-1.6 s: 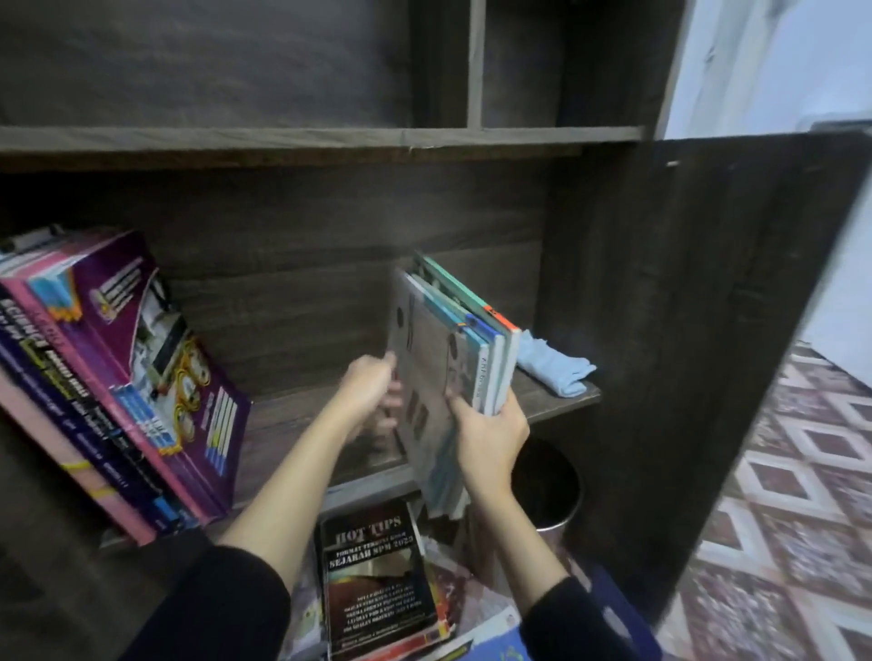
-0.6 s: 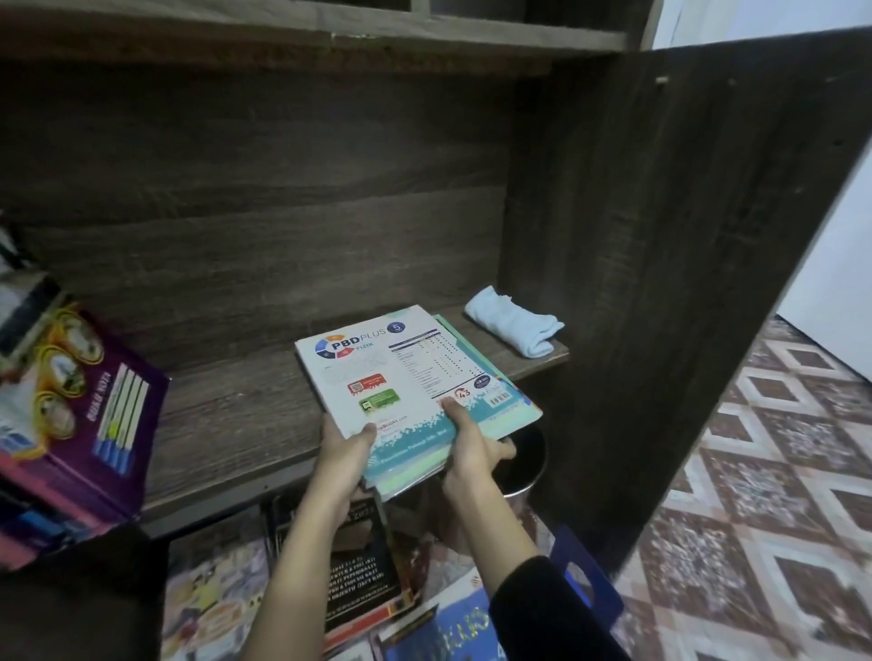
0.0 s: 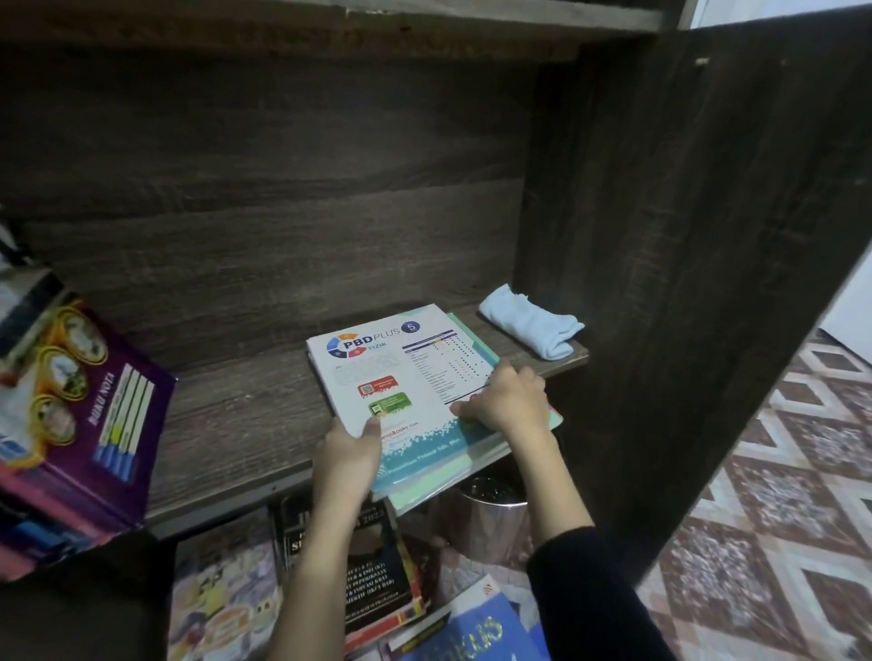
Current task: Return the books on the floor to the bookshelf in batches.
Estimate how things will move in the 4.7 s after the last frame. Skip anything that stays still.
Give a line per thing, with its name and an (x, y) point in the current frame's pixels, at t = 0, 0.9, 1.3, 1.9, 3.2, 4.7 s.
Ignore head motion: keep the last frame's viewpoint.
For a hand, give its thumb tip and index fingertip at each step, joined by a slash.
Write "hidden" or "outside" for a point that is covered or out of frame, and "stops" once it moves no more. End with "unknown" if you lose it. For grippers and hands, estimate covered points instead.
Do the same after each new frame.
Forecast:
white and teal PBD Plus workbook: (402, 388) (365, 357) (254, 293) outside outside outside
light green workbook: (443, 477) (448, 397) stops
turquoise OMG workbook: (480, 343) (461, 394) stops
left hand: (372, 417)/(365, 417) (278, 384)/(273, 372) (169, 340)/(141, 315) outside outside (235, 364)/(244, 354)
right hand: (449, 402)/(504, 363) (428, 387)/(441, 332) (322, 359)/(344, 289) (110, 477)/(89, 404) (123, 539)/(125, 452) (388, 386)/(379, 367)

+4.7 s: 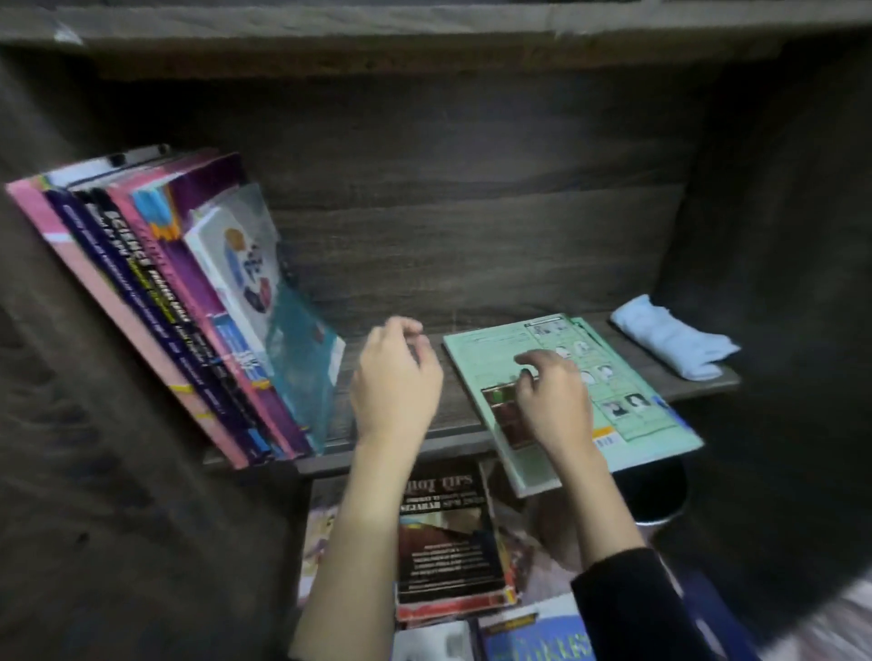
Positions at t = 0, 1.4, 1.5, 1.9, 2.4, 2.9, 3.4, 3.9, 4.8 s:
light green workbook: (565, 398) (509, 367) (494, 344) (416, 275) (316, 308) (282, 316) stops
left hand: (413, 333)/(419, 327) (427, 392)/(439, 395) (419, 385)/(428, 387) (446, 190)/(355, 141) (320, 289)/(264, 182) (288, 313)/(213, 198) (287, 297)/(167, 197) (218, 326)/(131, 329) (175, 368)/(120, 334)
right hand: (528, 376)/(519, 358) (555, 383)/(579, 353) (543, 369)/(568, 332) (427, 344)/(448, 293) (322, 408)/(326, 348) (310, 481)/(315, 368) (309, 465)/(325, 367) (314, 462)/(322, 366) (291, 462)/(302, 363)

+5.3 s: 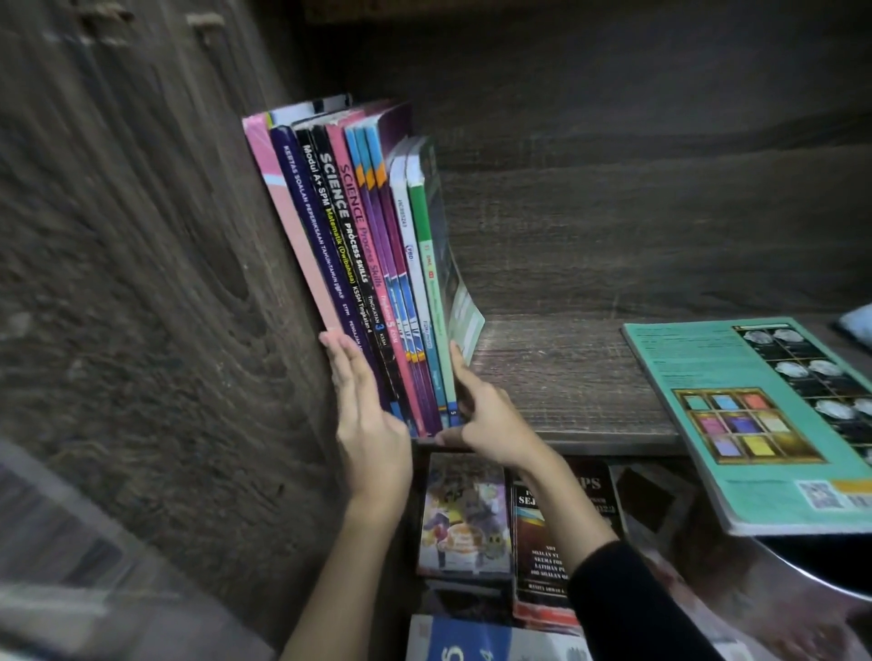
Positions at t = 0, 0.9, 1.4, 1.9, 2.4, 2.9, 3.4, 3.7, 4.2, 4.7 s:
turquoise OMG workbook: (770, 420) (770, 420) (770, 420) (770, 420) (742, 419) (742, 423) (701, 361) (669, 299) (572, 238) (467, 274)
left hand: (363, 412)/(338, 335) (398, 380)/(365, 327) (392, 361)/(380, 313) (633, 345)/(629, 339) (718, 437)/(681, 463) (672, 413)/(659, 430) (604, 374)/(605, 399) (562, 347)/(554, 342) (682, 76)/(522, 40) (486, 227)/(446, 107)
right hand: (434, 443)/(449, 336) (436, 422)/(444, 334) (506, 403)/(484, 336) (765, 369)/(737, 339) outside (855, 466)/(863, 449) (813, 376)/(843, 356) (773, 316)/(818, 289) (598, 324)/(622, 282) (468, 386)/(488, 334)

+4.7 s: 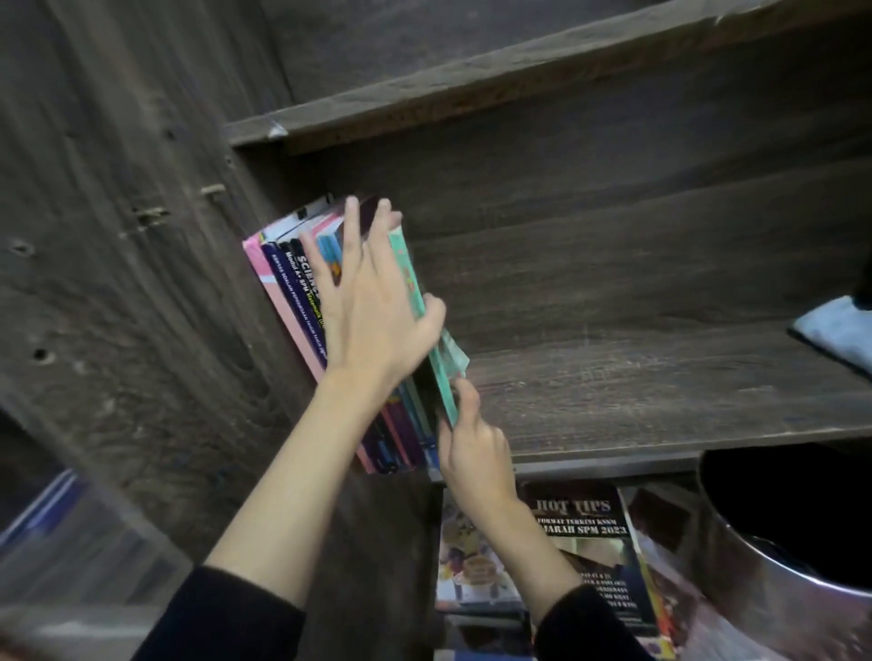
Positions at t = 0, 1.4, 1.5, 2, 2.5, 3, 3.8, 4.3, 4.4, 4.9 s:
left hand: (429, 293)/(386, 212) (402, 377)/(385, 254) (401, 377)/(384, 251) (424, 372)/(377, 244) (429, 375)/(368, 243) (622, 372)/(629, 360) outside outside/(707, 636) outside/(706, 645) outside/(704, 643)
right hand: (440, 420)/(450, 375) (438, 341)/(446, 361) (438, 341)/(445, 362) (441, 340)/(452, 360) (490, 398)/(485, 392) (668, 410)/(653, 403) outside outside outside outside

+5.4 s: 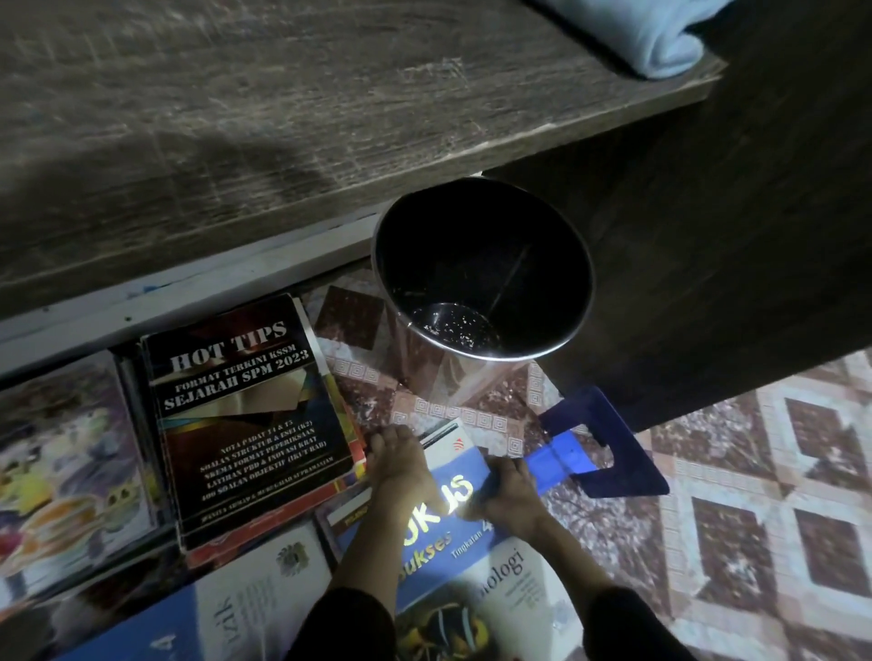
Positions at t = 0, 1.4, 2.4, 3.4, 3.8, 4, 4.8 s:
right hand: (453, 512)/(484, 465) outside/(839, 554) (272, 66)/outside (232, 455)/(111, 347) unknown

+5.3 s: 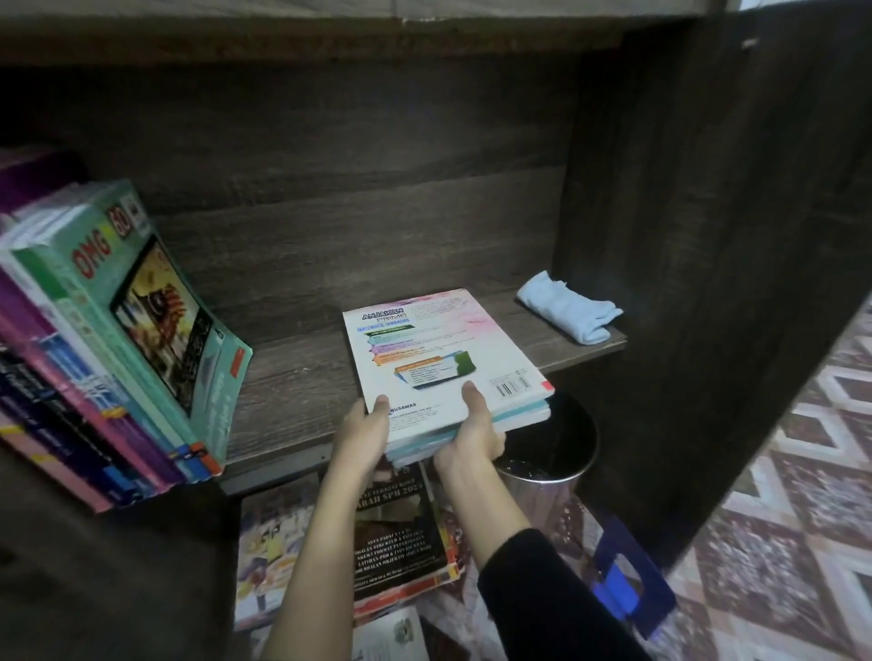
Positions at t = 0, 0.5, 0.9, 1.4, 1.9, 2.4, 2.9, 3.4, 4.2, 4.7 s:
blue Fokus Biologi book with teal back: (504, 423) (447, 443) (449, 372) stops
pink and white Anjakan book: (439, 361) (440, 363) (435, 361) (419, 375) (406, 339) (266, 279) (116, 304) (152, 333) (166, 330) (173, 330)
left hand: (383, 392)/(385, 398) (397, 399)/(385, 397) (392, 405)/(384, 412) (338, 396)/(336, 414) (319, 381)/(330, 378) (169, 312)/(170, 287) (75, 244)/outside (140, 314)/(31, 223) (145, 334)/(90, 205) (142, 321)/(74, 204)
right hand: (449, 383)/(465, 396) (459, 379)/(541, 351) (456, 377)/(523, 352) (462, 379)/(478, 366) (453, 345)/(449, 311) (304, 342)/(311, 264) (201, 440)/(179, 365) (179, 490)/(182, 371) (201, 468)/(214, 383) (209, 457)/(225, 397)

